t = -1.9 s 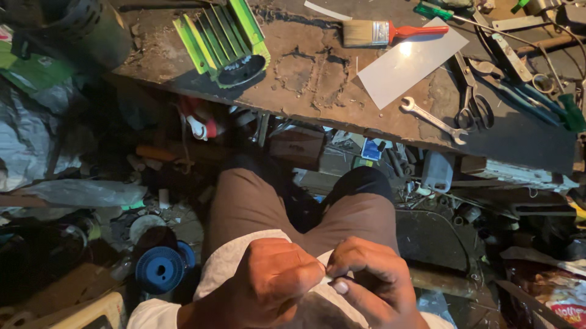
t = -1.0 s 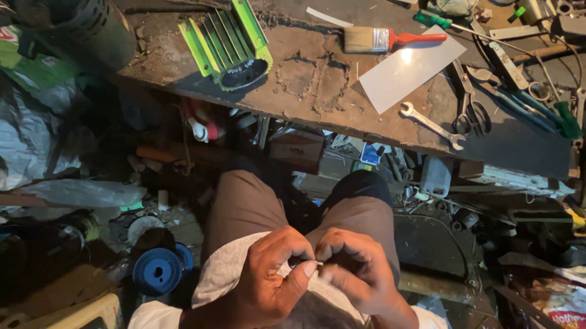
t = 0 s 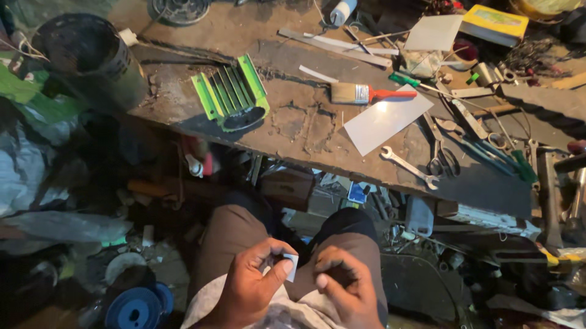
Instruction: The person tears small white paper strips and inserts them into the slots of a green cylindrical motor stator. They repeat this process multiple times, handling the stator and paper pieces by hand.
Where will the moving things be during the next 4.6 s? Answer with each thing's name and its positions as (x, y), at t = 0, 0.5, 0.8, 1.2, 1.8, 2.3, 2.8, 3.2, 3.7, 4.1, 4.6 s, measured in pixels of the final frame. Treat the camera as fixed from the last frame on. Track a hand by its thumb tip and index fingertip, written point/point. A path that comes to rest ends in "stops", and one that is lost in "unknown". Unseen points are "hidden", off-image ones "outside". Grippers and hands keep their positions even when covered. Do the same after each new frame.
small white paper piece: (289, 267) (300, 281) (305, 277) (304, 283) (305, 292) (311, 305) (308, 302) (306, 299) (318, 300) stops
left hand: (290, 265)/(294, 259) (299, 294)/(301, 260) (301, 286)/(297, 278) (295, 284)/(295, 280) (297, 297)/(296, 289) (290, 326)/(299, 307) (287, 324)/(298, 304) (286, 314)/(298, 300) (281, 314)/(302, 298) (288, 317)/(306, 296) (288, 321)/(308, 294)
right hand: (320, 279)/(321, 271) (310, 287)/(307, 278) (310, 283)/(313, 278) (310, 289)/(312, 287) (306, 298)/(309, 290) (313, 318)/(318, 309) (314, 325)/(320, 314) (308, 304)/(312, 299) (331, 310)/(333, 302) (316, 308)/(320, 302) (317, 308)/(322, 298)

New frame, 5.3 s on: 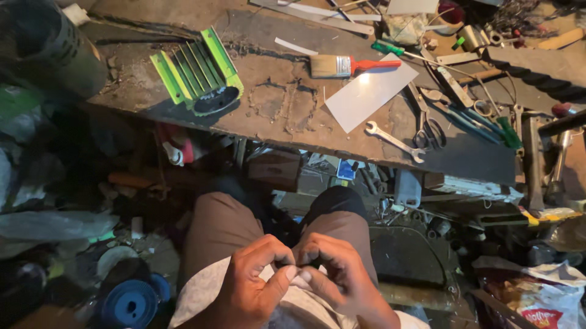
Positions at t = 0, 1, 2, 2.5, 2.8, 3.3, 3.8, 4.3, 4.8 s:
small white paper piece: (298, 271) hidden (354, 136) stops
silver open-ended wrench: (396, 142) (397, 140) (396, 140) (395, 142) (394, 141) (393, 143) (400, 138) (407, 134) (407, 134)
left hand: (290, 276)/(287, 271) (363, 142)/(361, 144) (353, 167)/(359, 139) (355, 160)/(362, 135) (352, 160)/(358, 131) (350, 159)/(357, 133) (357, 156)/(359, 139) (367, 135)/(366, 136) (364, 124)/(355, 119)
right hand: (301, 278)/(310, 269) (380, 143)/(381, 135) (366, 138)/(374, 136) (364, 133)/(372, 130) (366, 135)/(373, 134) (365, 140)/(372, 139) (365, 127)/(373, 127) (381, 114)/(388, 121) (382, 115)/(388, 125)

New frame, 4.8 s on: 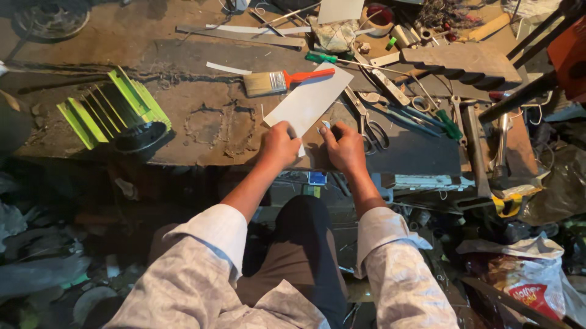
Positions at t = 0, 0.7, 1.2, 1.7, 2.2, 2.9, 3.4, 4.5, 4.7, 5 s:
small white paper piece: (300, 150) (299, 147) (298, 144) (298, 145) (297, 145) (299, 144) (298, 144) (292, 188) (266, 220) (237, 241)
silver open-ended wrench: (342, 143) (342, 143) (341, 143) (335, 152) (337, 150) (336, 150) (335, 151) (337, 144) stops
left hand: (304, 136)/(295, 132) (301, 150)/(297, 142) (305, 167)/(301, 150) (308, 179)/(303, 151) (307, 183)/(302, 152) (303, 185)/(298, 147) (302, 180)/(299, 146) (290, 187)/(286, 189) (261, 221)/(259, 221) (235, 238)/(234, 235)
right hand: (320, 125)/(329, 134) (320, 127)/(329, 132) (321, 127)/(329, 133) (307, 147)/(317, 143) (310, 143)/(311, 135) (308, 148)/(315, 145) (307, 148)/(313, 143) (305, 196)/(305, 187) (275, 221)/(272, 216) (242, 254)/(238, 237)

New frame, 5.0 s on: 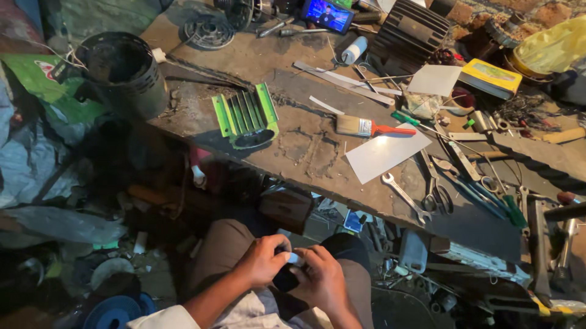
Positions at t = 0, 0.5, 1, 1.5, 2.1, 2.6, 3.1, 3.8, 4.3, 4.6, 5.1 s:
green finned motor stator: (246, 117) (246, 117) (246, 117) (246, 117) (252, 119) (262, 127) (264, 127) (266, 127) (262, 125) (259, 123) (258, 120)
small white paper piece: (292, 258) (287, 264) (285, 267) (287, 264) (291, 255) (281, 191) hidden hidden (275, 147) (273, 144) (268, 140)
left hand: (289, 255)/(288, 251) (281, 261)/(280, 259) (279, 274)/(282, 262) (280, 249)/(282, 228) (267, 134)/(269, 82) (290, 130)/(271, 82) (291, 131)/(271, 90) (292, 131)/(272, 89) (290, 128)/(268, 86) (287, 123)/(266, 83) (285, 118)/(264, 83)
right hand: (295, 272)/(298, 254) (290, 275)/(291, 257) (289, 276)/(288, 268) (289, 271)/(288, 266) (290, 259)/(289, 253) (285, 196)/(286, 192) (273, 149)/(273, 146) (271, 152)/(270, 147) (271, 153)/(278, 146) (268, 144)/(270, 143) (270, 146)/(275, 142)

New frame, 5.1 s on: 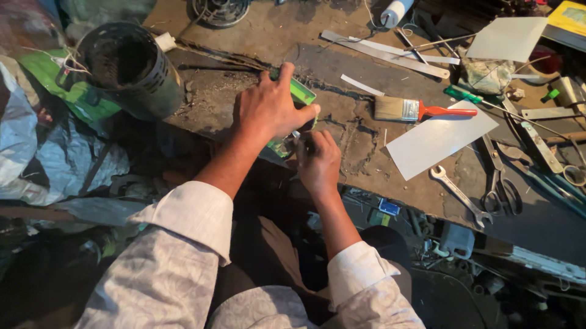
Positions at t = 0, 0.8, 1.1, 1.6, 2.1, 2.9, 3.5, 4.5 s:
green finned motor stator: (283, 113) (280, 112) (281, 112) (280, 114) (281, 114) (281, 117) (292, 126) (289, 121)
left hand: (314, 108)/(287, 66) (311, 106)/(283, 64) (310, 106)/(282, 66) (309, 105)/(282, 65) (309, 107)/(280, 65) (307, 108)/(280, 65) (317, 130)/(295, 72) (277, 81)/(262, 84)
right hand: (298, 141)/(303, 137) (295, 135)/(311, 127) (294, 133)/(313, 125) (293, 135)/(314, 127) (291, 135)/(309, 125) (342, 149)/(354, 141) (346, 148)/(357, 147) (349, 147)/(359, 146)

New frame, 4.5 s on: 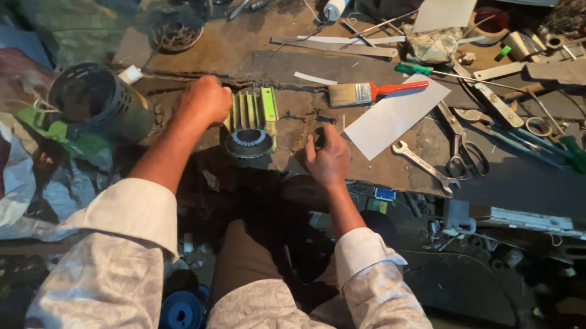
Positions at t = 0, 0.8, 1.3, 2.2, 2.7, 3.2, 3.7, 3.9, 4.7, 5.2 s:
left hand: (229, 88)/(218, 94) (261, 107)/(250, 100) (261, 105)/(251, 99) (266, 104)/(253, 99) (265, 104)/(252, 99) (263, 103)/(250, 97) (264, 104)/(252, 97) (262, 103)/(250, 97) (248, 95)/(220, 90) (248, 93)/(234, 92)
right hand: (310, 137)/(319, 134) (307, 137)/(316, 130) (263, 171)/(263, 162) (256, 162)/(256, 159) (254, 162)/(258, 158) (253, 163)/(254, 151) (281, 243)/(285, 233) (287, 233)/(294, 221) (298, 219)/(306, 214) (301, 218)/(312, 220)

